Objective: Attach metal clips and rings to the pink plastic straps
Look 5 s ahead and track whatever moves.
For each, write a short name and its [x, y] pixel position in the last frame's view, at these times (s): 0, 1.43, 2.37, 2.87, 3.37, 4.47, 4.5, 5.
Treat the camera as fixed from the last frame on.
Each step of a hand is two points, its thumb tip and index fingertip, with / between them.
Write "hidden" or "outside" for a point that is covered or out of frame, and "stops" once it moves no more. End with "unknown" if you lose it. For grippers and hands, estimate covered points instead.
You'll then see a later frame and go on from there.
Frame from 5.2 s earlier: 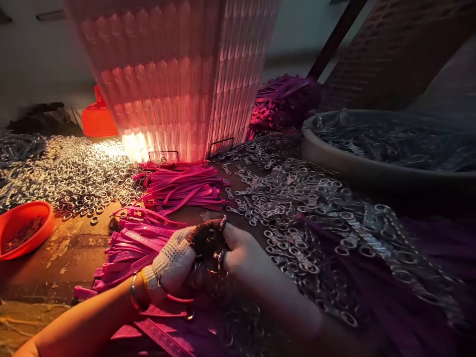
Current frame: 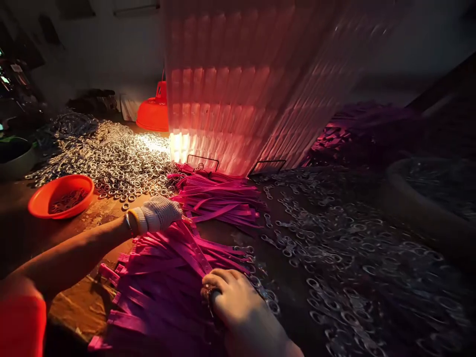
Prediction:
handful of metal clips: [208, 296] [252, 274] [249, 272] [237, 273] [271, 239] [236, 267] [235, 267] [224, 280]
pink plastic strap: [190, 248] [199, 313] [200, 312] [196, 309] hidden hidden hidden hidden
pink plastic strap: hidden hidden hidden hidden [232, 191] [213, 221] [212, 221] [204, 225]
right hand: [214, 284]/[203, 285] [255, 276]/[235, 250] [247, 262]/[233, 250] [243, 278]/[245, 281] [278, 250]/[262, 247] [255, 271]/[246, 267] [253, 271]/[244, 267] [233, 287]/[230, 281]

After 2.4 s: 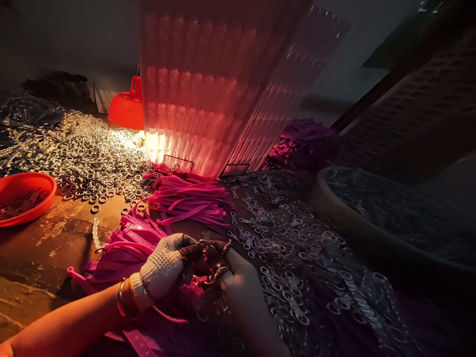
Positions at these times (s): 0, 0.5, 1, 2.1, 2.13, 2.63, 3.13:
handful of metal clips: [214, 270] [204, 272] [234, 238] [203, 266] [203, 266] [193, 279] hidden
pink plastic strap: hidden hidden [204, 194] [184, 224] [184, 224] [177, 228] [172, 254]
left hand: [203, 242]/[200, 261] [205, 256]/[191, 273] [219, 190]/[215, 196] [204, 262]/[196, 267] [201, 262]/[195, 268] [185, 269]/[182, 283] [157, 241]/[160, 236]
right hand: [213, 261]/[202, 250] [209, 276]/[210, 278] [239, 247]/[227, 245] [219, 268]/[213, 265] [218, 269]/[211, 265] [200, 285]/[198, 279] unknown

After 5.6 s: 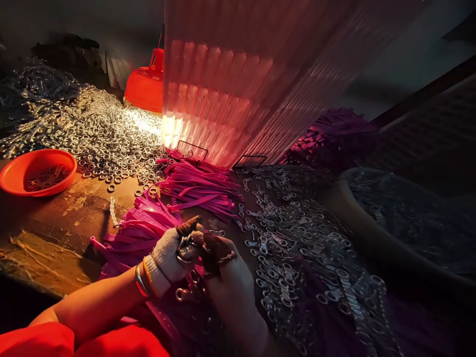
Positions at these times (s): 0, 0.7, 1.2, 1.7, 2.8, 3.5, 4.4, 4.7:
handful of metal clips: [187, 250] [182, 254] [185, 252] [180, 261] [200, 237] hidden hidden hidden
pink plastic strap: hidden hidden hidden hidden hidden [189, 182] [199, 241] [199, 238]
left hand: [196, 223]/[193, 227] [202, 243]/[203, 248] [196, 250]/[200, 247] [200, 248]/[189, 268] [217, 230]/[208, 238] [193, 178]/[188, 181] [209, 236]/[220, 238] [207, 233]/[198, 238]
right hand: [211, 262]/[197, 238] [212, 242]/[209, 235] [201, 247]/[193, 243] [201, 263]/[184, 243] [218, 251]/[214, 256] [222, 247]/[209, 239] [235, 246]/[225, 228] [231, 259]/[216, 250]

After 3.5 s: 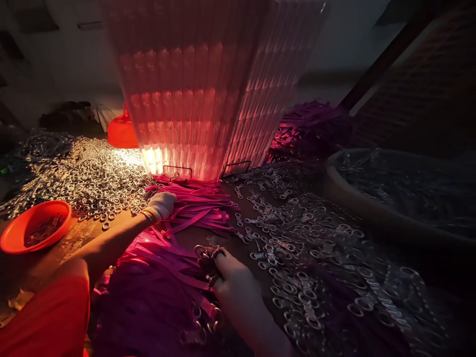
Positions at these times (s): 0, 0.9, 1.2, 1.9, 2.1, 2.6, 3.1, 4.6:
pink plastic strap: [178, 206] [178, 272] [183, 267] [175, 252] [188, 280] [181, 295] [187, 282] hidden
left hand: [182, 202]/[179, 205] [193, 263]/[206, 263] [192, 260]/[186, 267] [195, 290]/[191, 294] [194, 281]/[191, 294] [185, 295]/[189, 306] [168, 254]/[174, 256] [183, 261]/[186, 256]
right hand: [218, 272]/[203, 265] [219, 270]/[203, 253] [225, 285]/[207, 278] [216, 287]/[208, 284] [221, 300]/[207, 289] [205, 304]/[204, 304] [257, 270]/[247, 264] [258, 254]/[255, 253]

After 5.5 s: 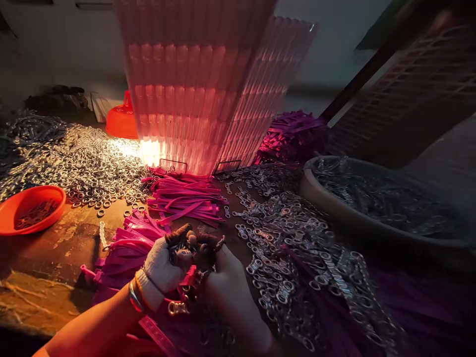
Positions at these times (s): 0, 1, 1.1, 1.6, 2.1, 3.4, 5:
handful of metal clips: [179, 252] [182, 266] [178, 266] [177, 274] [177, 256] hidden hidden
left hand: [187, 236]/[188, 232] [199, 251]/[191, 265] [197, 252]/[191, 263] [194, 267]/[185, 271] [187, 242]/[179, 253] [182, 201]/[180, 203] [203, 235]/[204, 231]
right hand: [199, 261]/[192, 241] [207, 265]/[191, 247] [207, 268]/[188, 246] [204, 278]/[205, 283] [196, 266]/[190, 269] [192, 258]/[185, 250] [241, 249]/[228, 230]

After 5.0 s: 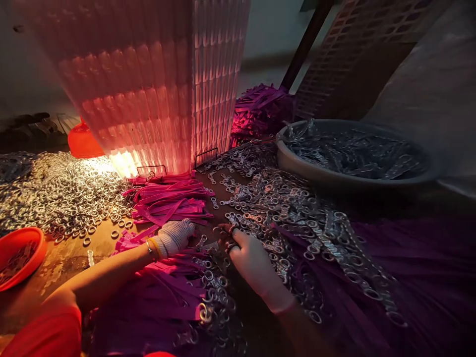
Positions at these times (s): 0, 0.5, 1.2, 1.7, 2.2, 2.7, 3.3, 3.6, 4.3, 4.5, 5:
handful of metal clips: hidden hidden hidden hidden hidden hidden [152, 271] [158, 265] [158, 273] [157, 278] [159, 296]
left hand: [194, 239]/[195, 233] [184, 242]/[180, 259] [182, 263]/[172, 282] [176, 268]/[168, 286] [176, 272]/[180, 283] [171, 291]/[179, 296] [162, 252]/[170, 252] [162, 250]/[166, 243] [159, 253]/[161, 253] [161, 268]/[160, 256] [167, 273]/[179, 271]
right hand: [231, 245]/[215, 228] [210, 263]/[196, 256] [191, 277]/[191, 283] [200, 289]/[186, 285] [207, 288]/[187, 267] [204, 295]/[200, 295] [236, 228]/[235, 228] [234, 225]/[232, 223] [170, 276]/[169, 260] [167, 274]/[170, 259] [180, 269]/[178, 251]

